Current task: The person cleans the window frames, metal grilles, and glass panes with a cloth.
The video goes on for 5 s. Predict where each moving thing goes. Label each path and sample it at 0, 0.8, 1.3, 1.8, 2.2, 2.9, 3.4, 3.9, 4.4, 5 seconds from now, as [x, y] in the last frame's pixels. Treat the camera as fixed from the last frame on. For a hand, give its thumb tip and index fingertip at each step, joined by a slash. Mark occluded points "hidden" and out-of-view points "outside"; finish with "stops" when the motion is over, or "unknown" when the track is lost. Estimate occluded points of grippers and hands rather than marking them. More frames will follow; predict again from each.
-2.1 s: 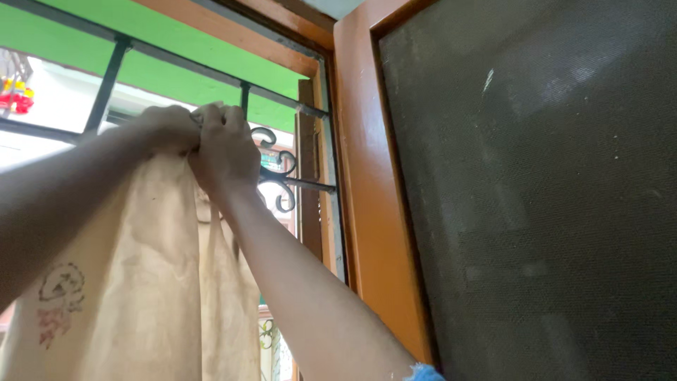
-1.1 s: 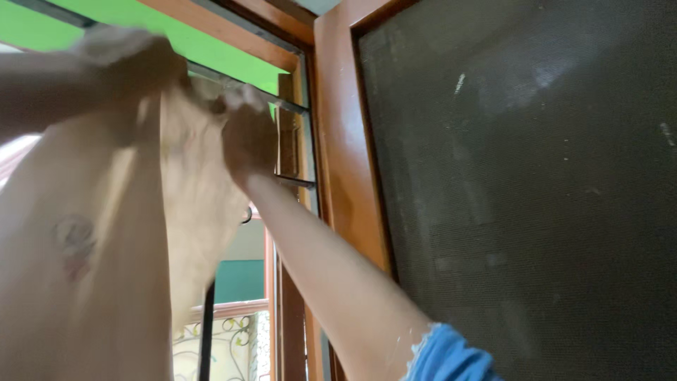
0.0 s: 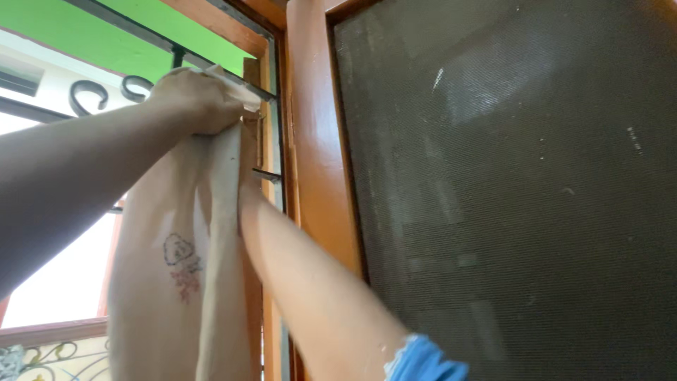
beige cleaning cloth: [185, 238] [220, 262] [122, 187] outside [12, 159] [199, 209] outside outside outside outside
left hand: [244, 103]/[218, 100] [225, 137]/[237, 130] [182, 40]/outside [34, 20]/outside [97, 43]/[58, 20] [236, 126]/[222, 104] outside outside outside outside
right hand: [223, 124]/[207, 126] [242, 160]/[243, 170] [168, 13]/[207, 4] outside [88, 20]/[94, 7] [243, 111]/[249, 103] outside outside outside outside

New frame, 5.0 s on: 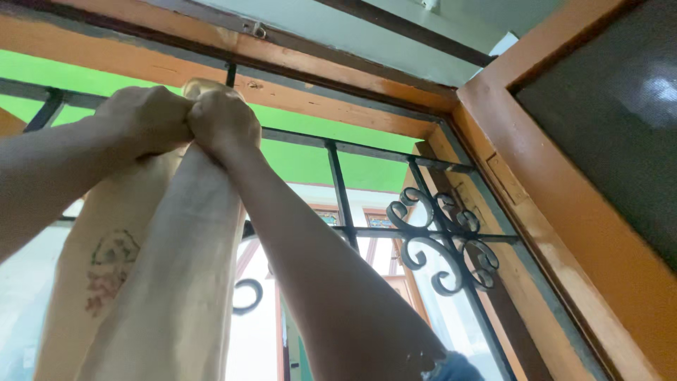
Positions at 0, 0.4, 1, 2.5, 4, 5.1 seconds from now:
beige cleaning cloth: [159, 254] [161, 275] outside hidden hidden hidden
left hand: [192, 127]/[176, 124] [196, 138]/[187, 120] outside unknown
right hand: [205, 107]/[206, 111] [195, 117]/[197, 113] outside unknown

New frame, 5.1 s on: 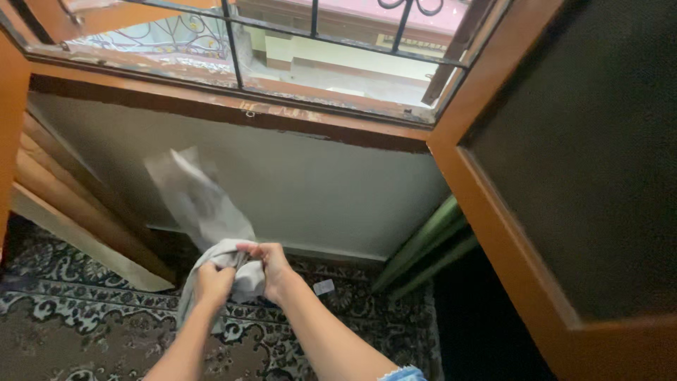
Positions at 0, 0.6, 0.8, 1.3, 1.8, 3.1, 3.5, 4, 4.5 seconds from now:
beige cleaning cloth: [217, 233] [198, 346] [178, 358] [79, 376] outside outside [150, 325] [135, 357] outside
left hand: [232, 265]/[227, 263] [181, 304]/[176, 307] [155, 316]/[135, 322] [8, 330]/outside [16, 344]/outside [15, 361]/[2, 346] [83, 359]/[86, 345] [100, 266]/[123, 282] [106, 275]/[150, 280]
right hand: [250, 249]/[236, 247] [203, 289]/[208, 250] [169, 312]/[154, 283] [59, 330]/[70, 276] outside [13, 272]/[8, 278] [185, 143]/[170, 142] [118, 276]/[129, 284] [93, 349]/[104, 316]

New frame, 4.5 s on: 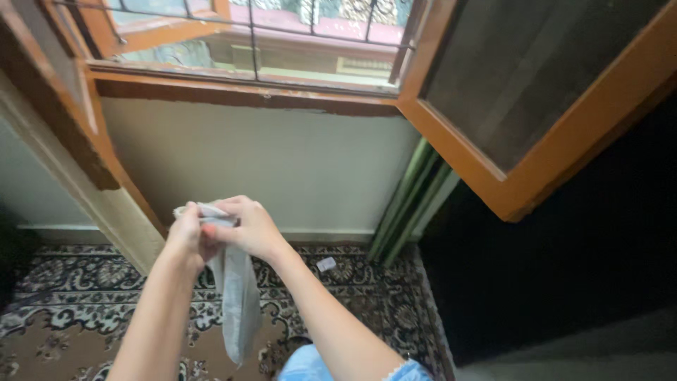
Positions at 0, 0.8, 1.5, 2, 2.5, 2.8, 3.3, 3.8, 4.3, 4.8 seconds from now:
beige cleaning cloth: [235, 280] [248, 257] [389, 153] [446, 128] [410, 151] [407, 166] [437, 199] [402, 156] [432, 212] [419, 121]
wood-framed mesh window shutter: [513, 74] [513, 74] [513, 74] [513, 74] [479, 47] [476, 64] [479, 72] [485, 89] [499, 103] [504, 119]
left hand: [193, 203]/[220, 210] [237, 250]/[219, 244] [401, 91]/[415, 93] [404, 124]/[416, 142] [401, 124]/[433, 136] [399, 133]/[420, 156] [404, 128]/[432, 147] [398, 126]/[426, 145] [401, 129]/[425, 154] [400, 134]/[427, 149]
right hand: [210, 228]/[211, 210] [252, 175]/[246, 173] [400, 117]/[416, 96] [455, 133]/[462, 112] [422, 131]/[421, 122] [446, 166]/[439, 148] [455, 165]/[468, 157] [423, 148]/[426, 127] [488, 196]/[507, 192] [412, 135]/[420, 123]

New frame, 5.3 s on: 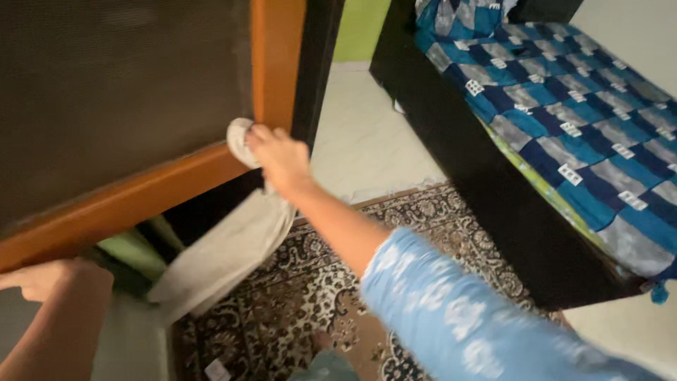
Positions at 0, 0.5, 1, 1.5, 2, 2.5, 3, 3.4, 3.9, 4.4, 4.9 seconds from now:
beige cleaning cloth: [243, 228] [295, 175] outside [270, 106] [281, 86] outside [280, 136] [266, 162] [249, 49] outside hidden
wood-framed mesh window shutter: [122, 90] [137, 15] outside outside outside outside outside outside outside outside hidden
left hand: [4, 281]/[44, 263] [271, 145]/[241, 103] outside [274, 84]/[242, 39] [240, 16]/outside outside [276, 97]/[268, 71] [278, 158]/[267, 158] outside unknown
right hand: [271, 163]/[251, 141] [276, 136]/[263, 122] outside outside outside outside outside outside outside outside unknown

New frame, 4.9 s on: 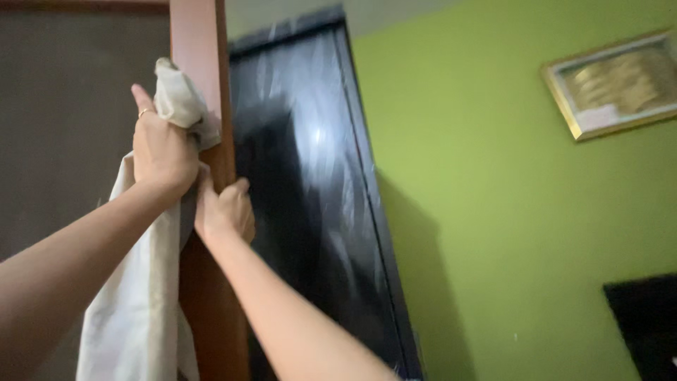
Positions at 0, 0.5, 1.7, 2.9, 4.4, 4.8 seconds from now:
beige cleaning cloth: [148, 233] [169, 196] outside hidden hidden hidden
wood-framed mesh window shutter: [85, 169] [114, 148] outside hidden hidden hidden
left hand: [179, 129]/[160, 94] [216, 123]/[187, 92] outside unknown
right hand: [204, 174]/[235, 190] [219, 184]/[238, 204] outside unknown

